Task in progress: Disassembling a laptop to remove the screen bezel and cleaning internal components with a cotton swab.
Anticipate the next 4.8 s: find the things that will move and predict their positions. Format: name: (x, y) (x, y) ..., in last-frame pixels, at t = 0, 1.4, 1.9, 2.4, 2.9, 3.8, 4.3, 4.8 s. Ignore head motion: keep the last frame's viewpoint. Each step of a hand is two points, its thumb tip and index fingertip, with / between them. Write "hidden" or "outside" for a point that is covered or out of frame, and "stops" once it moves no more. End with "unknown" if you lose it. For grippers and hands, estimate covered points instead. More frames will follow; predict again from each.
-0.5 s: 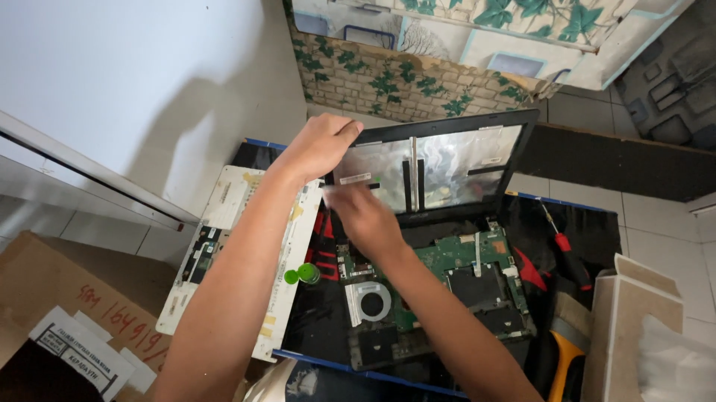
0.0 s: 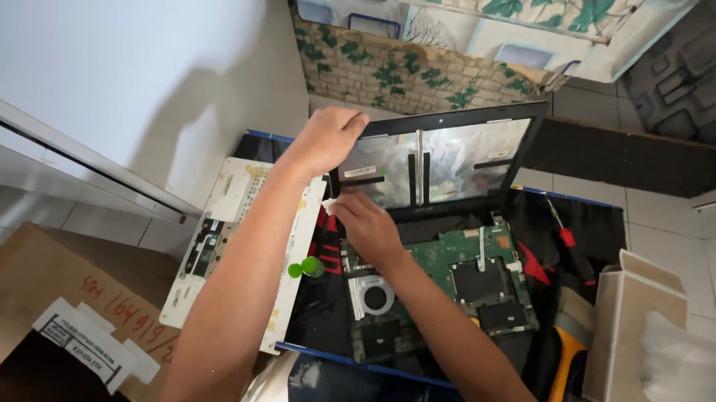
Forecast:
open black laptop with exposed motherboard: (426, 227) (420, 229) (412, 228) (423, 227) stops
small white cotton wad: (329, 205) (412, 211) (451, 198) (534, 137) (511, 175) (478, 202) (436, 200) (482, 184)
left hand: (357, 112)/(361, 112) (358, 115)/(363, 122) (368, 124)/(350, 142) (433, 124)/(424, 128) (431, 125)/(424, 123) (430, 126)/(425, 119) stops
right hand: (337, 214)/(331, 211) (422, 215)/(415, 215) (460, 205)/(459, 203) (539, 140)/(539, 136) (520, 175)/(518, 176) (480, 210)/(478, 209) (451, 206)/(449, 204) (482, 192)/(477, 194)

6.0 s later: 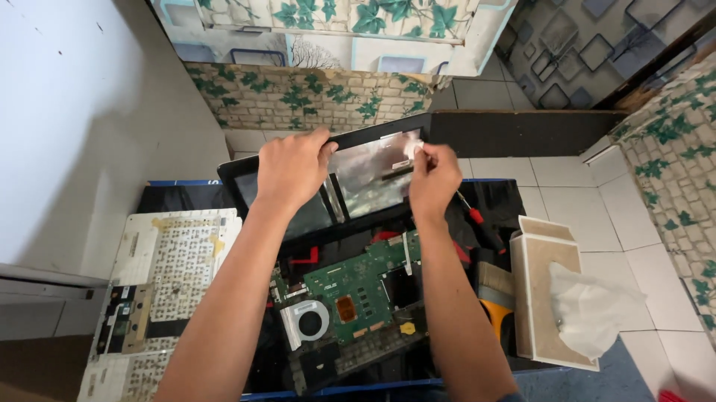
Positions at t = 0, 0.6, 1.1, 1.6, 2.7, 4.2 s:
open black laptop with exposed motherboard: (343, 239) (344, 236) (344, 238) (344, 238) (345, 255) (340, 248)
small white cotton wad: (413, 148) (377, 149) (361, 154) (351, 163) (363, 336) (297, 232)
left hand: (329, 145)/(324, 137) (326, 142)/(323, 137) (323, 139)/(324, 134) (323, 140)/(325, 137) (353, 355)/(348, 338) (323, 350)/(292, 322)
right hand: (417, 152)/(418, 151) (377, 155)/(377, 155) (360, 157)/(360, 155) (359, 169)/(358, 166) (367, 348)/(366, 331) (304, 232)/(295, 230)

